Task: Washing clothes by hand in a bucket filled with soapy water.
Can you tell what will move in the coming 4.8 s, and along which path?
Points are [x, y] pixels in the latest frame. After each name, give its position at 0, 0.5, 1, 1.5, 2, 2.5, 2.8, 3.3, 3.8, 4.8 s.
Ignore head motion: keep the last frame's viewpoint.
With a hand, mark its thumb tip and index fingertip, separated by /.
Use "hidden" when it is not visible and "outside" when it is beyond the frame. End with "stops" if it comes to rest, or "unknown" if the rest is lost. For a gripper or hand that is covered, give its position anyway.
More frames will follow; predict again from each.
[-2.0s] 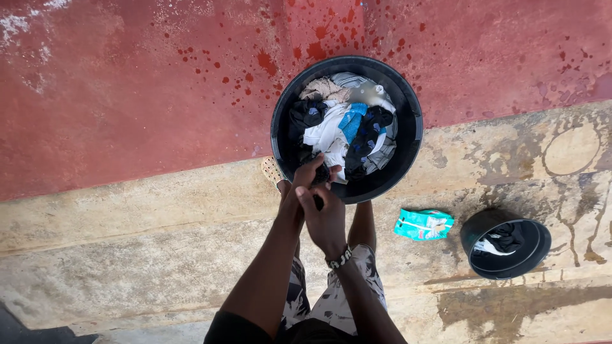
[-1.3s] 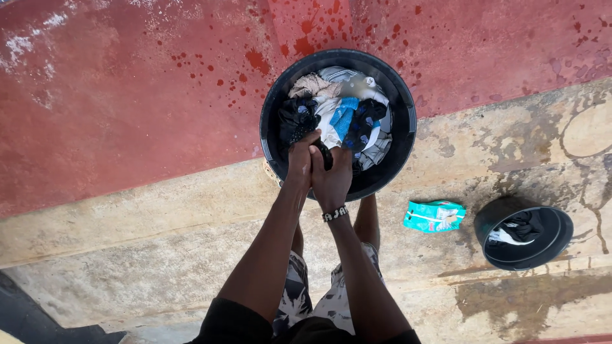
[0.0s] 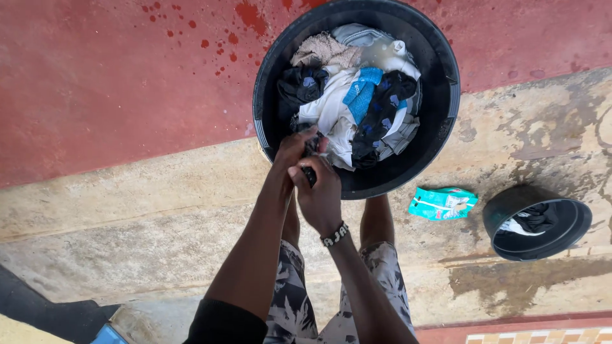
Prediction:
black sock with white dots: [311, 158] [311, 134] [283, 161] [299, 136] [298, 141] [311, 136] [309, 140] [339, 61] [318, 36] [295, 104]
left hand: [313, 126]/[317, 134] [302, 110]/[317, 111] [287, 103]/[290, 113] [279, 123]/[286, 131] [298, 130]/[305, 140] [312, 112]/[325, 116] [316, 109]/[330, 120] [297, 65]/[301, 77] [303, 67]/[319, 73] [309, 69]/[320, 70]
right hand: [293, 168]/[298, 168] [321, 115]/[329, 124] [256, 199]/[271, 195] [311, 115]/[322, 121] [297, 147]/[299, 141] [322, 108]/[323, 121] [271, 160]/[283, 170] [364, 44]/[380, 38] [339, 30]/[347, 41] [276, 104]/[289, 116]

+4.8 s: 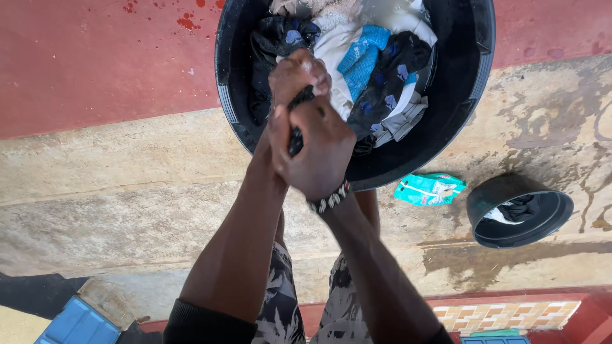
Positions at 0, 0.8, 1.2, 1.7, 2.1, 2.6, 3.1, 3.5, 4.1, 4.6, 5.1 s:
black sock with white dots: [300, 107] [312, 93] [317, 87] [327, 80] [342, 58] [338, 29] [304, 110] [315, 49] [294, 125] [295, 113] [296, 125]
left hand: [317, 65]/[330, 66] [319, 44]/[341, 55] [316, 41]/[332, 55] [336, 28]/[345, 38] [316, 35]/[336, 33] [344, 34]/[347, 60] [316, 75]/[325, 82] [293, 69]/[300, 69] [289, 60]/[310, 75] [286, 75]/[300, 79] [279, 91]/[285, 99]

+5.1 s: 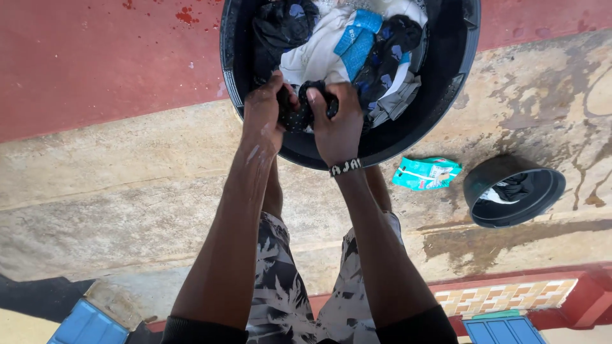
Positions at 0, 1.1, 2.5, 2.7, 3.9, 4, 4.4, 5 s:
black sock with white dots: [301, 107] [318, 221] outside [273, 343] outside outside [282, 313] outside
left hand: [283, 76]/[289, 84] [329, 133]/[340, 162] [343, 198]/[342, 232] [314, 178]/[340, 195] [268, 191]/[333, 237] [237, 166]/[306, 208] [263, 150]/[300, 193] [315, 142]/[325, 205]
right hand: [313, 95]/[325, 94] outside/[281, 328] outside outside outside outside outside outside

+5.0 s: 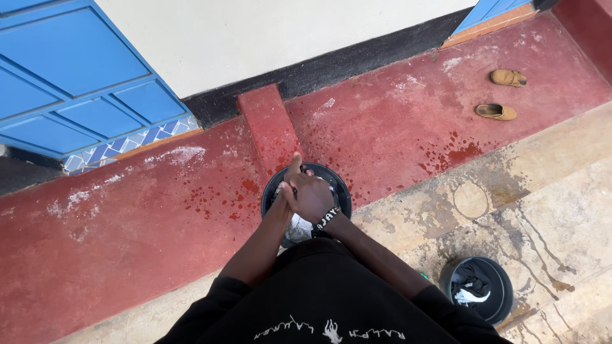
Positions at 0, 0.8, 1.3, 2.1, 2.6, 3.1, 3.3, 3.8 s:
black sock with white dots: [299, 183] [304, 170] [309, 181] [307, 182] [309, 178] [307, 177] [310, 187] [318, 182]
left hand: [298, 155]/[305, 171] [273, 162]/[279, 170] [308, 158]/[322, 171] [284, 149]/[293, 160] [303, 154]/[314, 156] [296, 168]/[302, 172] [299, 173]/[307, 172] [315, 165]/[314, 171]
right hand: [288, 180]/[297, 183] [316, 150]/[322, 161] [296, 185]/[301, 185] [334, 189]/[340, 196] [318, 179]/[311, 184] [324, 158]/[322, 162] [299, 182]/[306, 177] [313, 172]/[320, 181]

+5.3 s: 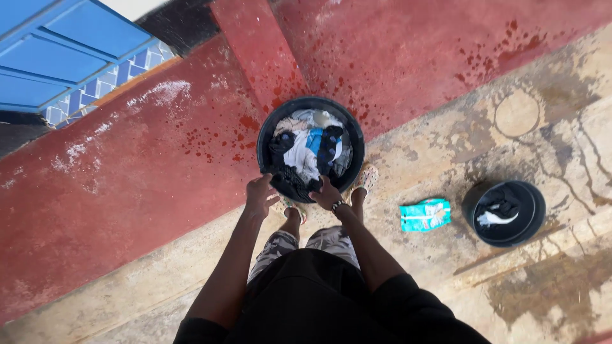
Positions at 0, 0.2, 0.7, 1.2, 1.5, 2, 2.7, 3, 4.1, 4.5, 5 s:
black sock with white dots: [295, 186] [303, 178] [299, 166] [299, 166] [299, 166] [299, 166] hidden hidden hidden hidden hidden
white garment with blue trim: [304, 151] [304, 151] [304, 151] [304, 151] [318, 159] [312, 161] [317, 159] [306, 178] [304, 150] [304, 147] [310, 146]
black sock with blue patches: [328, 149] [328, 149] [327, 155] [318, 181] [314, 184] [314, 184] [314, 184] hidden hidden hidden hidden
left hand: [271, 178]/[272, 179] [269, 179]/[273, 184] [277, 180]/[283, 188] [286, 177]/[290, 184] [287, 179]/[290, 184] [286, 184]/[289, 190] [289, 180]/[296, 187] [282, 168]/[296, 178] [281, 184]/[287, 173] [290, 187]/[296, 177] [295, 170]/[297, 168]
right hand: [312, 190]/[320, 179] [317, 180]/[327, 172] [327, 142]/[335, 147] [315, 159]/[319, 158] [327, 139]/[339, 133] [318, 129]/[326, 121] [309, 158]/[314, 150] [295, 179]/[296, 166] [319, 182]/[318, 169] [311, 183]/[313, 162] [321, 171]/[324, 172]

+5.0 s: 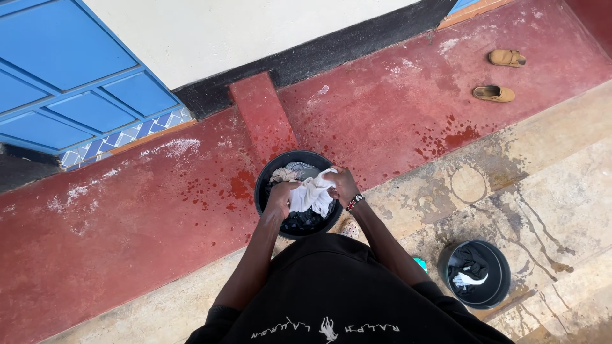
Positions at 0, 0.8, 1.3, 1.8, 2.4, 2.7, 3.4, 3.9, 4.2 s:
white garment with blue trim: [311, 194] [300, 192] [306, 182] [310, 191] [303, 183] [297, 193] [303, 182] [313, 178] [310, 190]
left hand: [303, 180]/[304, 181] [296, 178]/[304, 178] [300, 175]/[306, 169] [307, 199]/[306, 184] [290, 194]/[286, 196] [283, 176]/[305, 189] [298, 169]/[304, 169] [315, 175]/[319, 171] [313, 200]/[317, 193]
right hand: [324, 173]/[326, 176] [313, 183]/[323, 192] [339, 171]/[337, 180] [330, 179]/[321, 181] [318, 169]/[314, 170] [297, 189]/[311, 192] [310, 163]/[313, 173] [334, 157]/[319, 168] [317, 167]/[317, 163]

